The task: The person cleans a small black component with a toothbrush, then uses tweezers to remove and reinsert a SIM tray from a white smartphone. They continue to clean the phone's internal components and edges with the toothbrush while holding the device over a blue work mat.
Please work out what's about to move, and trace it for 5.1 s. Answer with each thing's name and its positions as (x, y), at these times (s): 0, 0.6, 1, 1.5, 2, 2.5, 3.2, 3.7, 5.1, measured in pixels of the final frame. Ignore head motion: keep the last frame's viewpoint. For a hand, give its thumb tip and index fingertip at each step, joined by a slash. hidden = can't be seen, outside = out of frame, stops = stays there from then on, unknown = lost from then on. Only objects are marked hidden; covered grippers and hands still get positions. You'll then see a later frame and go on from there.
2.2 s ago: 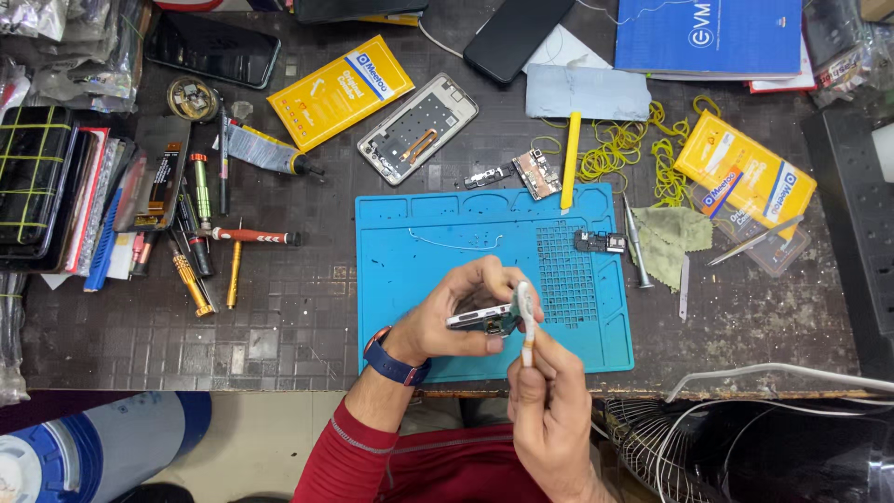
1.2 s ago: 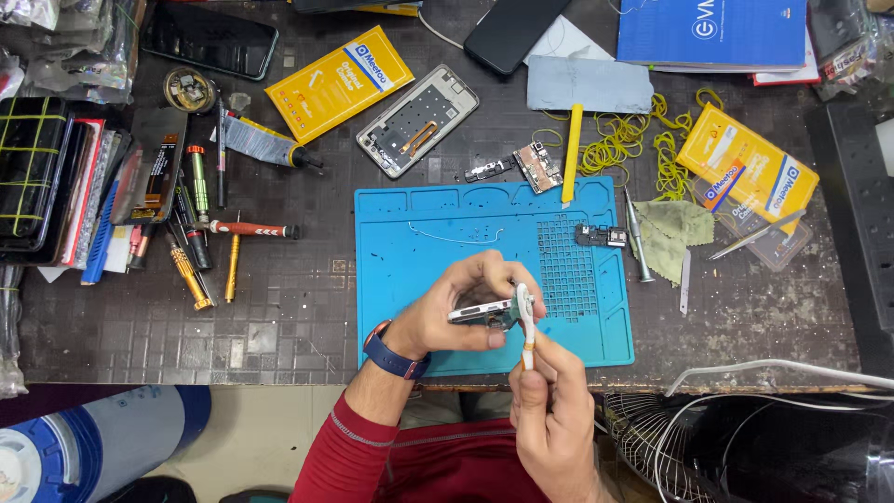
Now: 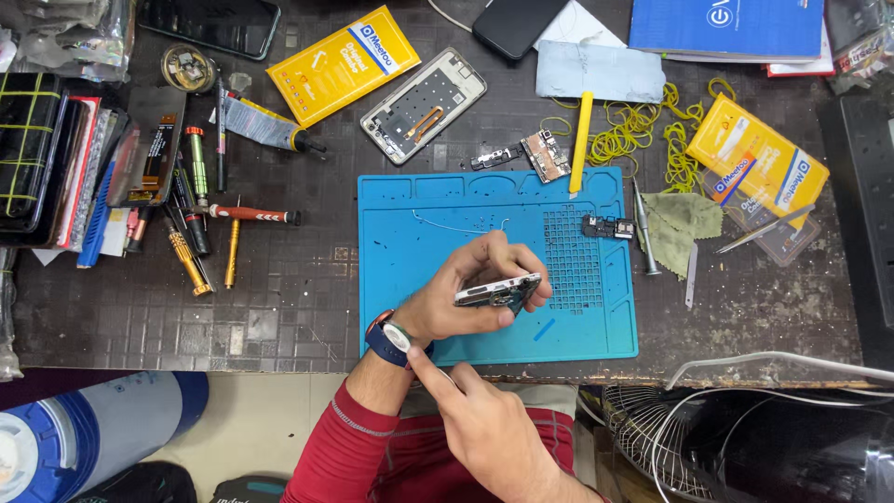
left hand: (512, 318)/(506, 284) (509, 313)/(502, 280) (507, 315)/(503, 278) (508, 315)/(503, 278) (507, 326)/(506, 286) (509, 330)/(496, 286) (511, 333)/(498, 287) (510, 332)/(504, 286) (495, 232)/(517, 230)
right hand: (449, 402)/(416, 348) (436, 439)/(406, 390) (428, 438)/(403, 389) (472, 432)/(461, 393) (557, 391)/(576, 340) (545, 360)/(544, 300) (539, 365)/(549, 307) (533, 370)/(549, 311) (675, 288)/(712, 247)

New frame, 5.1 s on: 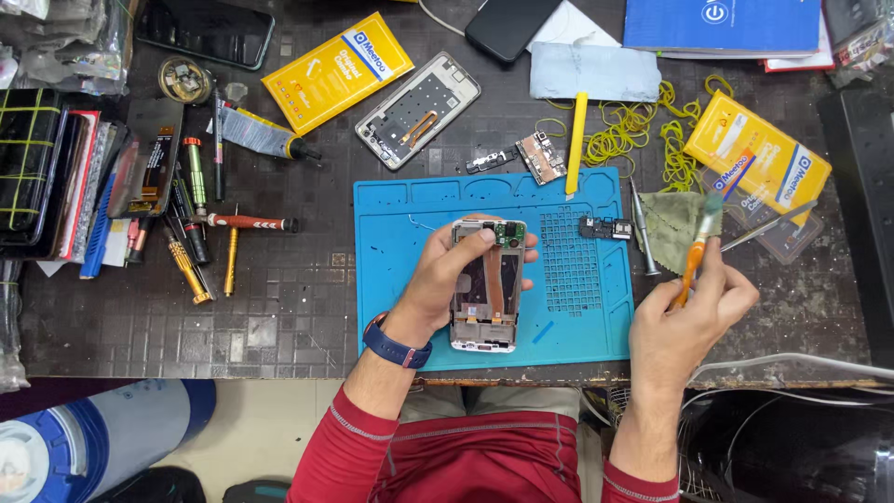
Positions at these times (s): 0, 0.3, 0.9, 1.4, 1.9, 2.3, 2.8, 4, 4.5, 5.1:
right hand: (677, 287)/(714, 245) (674, 285)/(697, 246) (675, 286)/(697, 262) (671, 283)/(692, 262) stops

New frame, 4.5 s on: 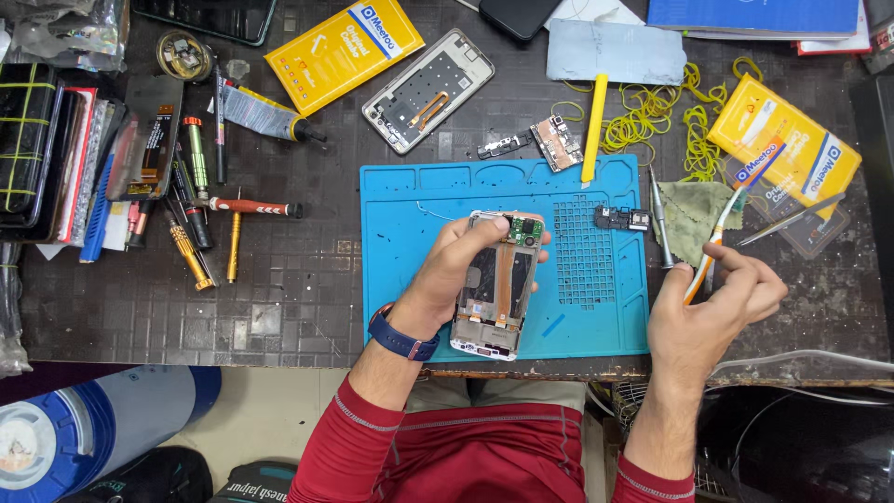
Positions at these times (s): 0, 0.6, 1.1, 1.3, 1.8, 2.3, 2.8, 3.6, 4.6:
left hand: (504, 224)/(536, 225) (511, 237)/(532, 217) (509, 232)/(529, 210) (508, 228)/(526, 207) (488, 208)/(509, 188) (482, 209)/(508, 184) (475, 213)/(497, 178) (479, 211)/(499, 177) (493, 225)/(494, 176)
right hand: (687, 278)/(707, 261) (685, 277)/(706, 260) (686, 279)/(705, 265) (686, 279)/(703, 263) (682, 279)/(695, 265) (562, 306)/(587, 277) (512, 327)/(548, 275) (510, 328)/(549, 285) (527, 335)/(566, 285)

